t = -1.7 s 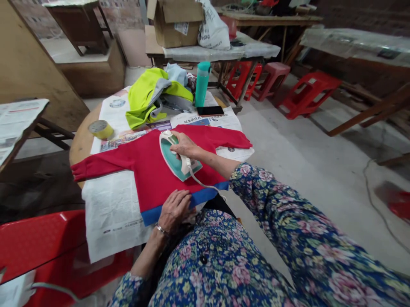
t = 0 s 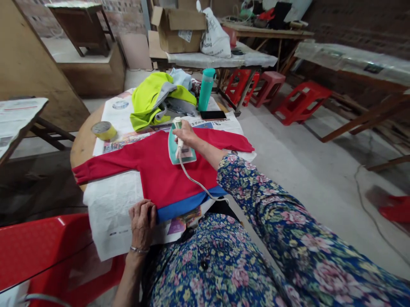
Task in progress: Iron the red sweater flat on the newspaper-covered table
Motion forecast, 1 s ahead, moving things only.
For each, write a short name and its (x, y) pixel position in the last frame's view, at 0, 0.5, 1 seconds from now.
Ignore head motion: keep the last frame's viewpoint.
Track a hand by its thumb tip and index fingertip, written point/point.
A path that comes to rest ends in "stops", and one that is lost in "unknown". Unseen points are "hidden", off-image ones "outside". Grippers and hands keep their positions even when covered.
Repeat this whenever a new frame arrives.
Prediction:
green and white iron: (181, 142) (204, 165) (212, 179)
left hand: (152, 207)/(155, 206) (151, 206)/(154, 205) (154, 201)/(155, 193)
right hand: (171, 131)/(173, 125) (195, 158)/(191, 143) (208, 174)/(203, 154)

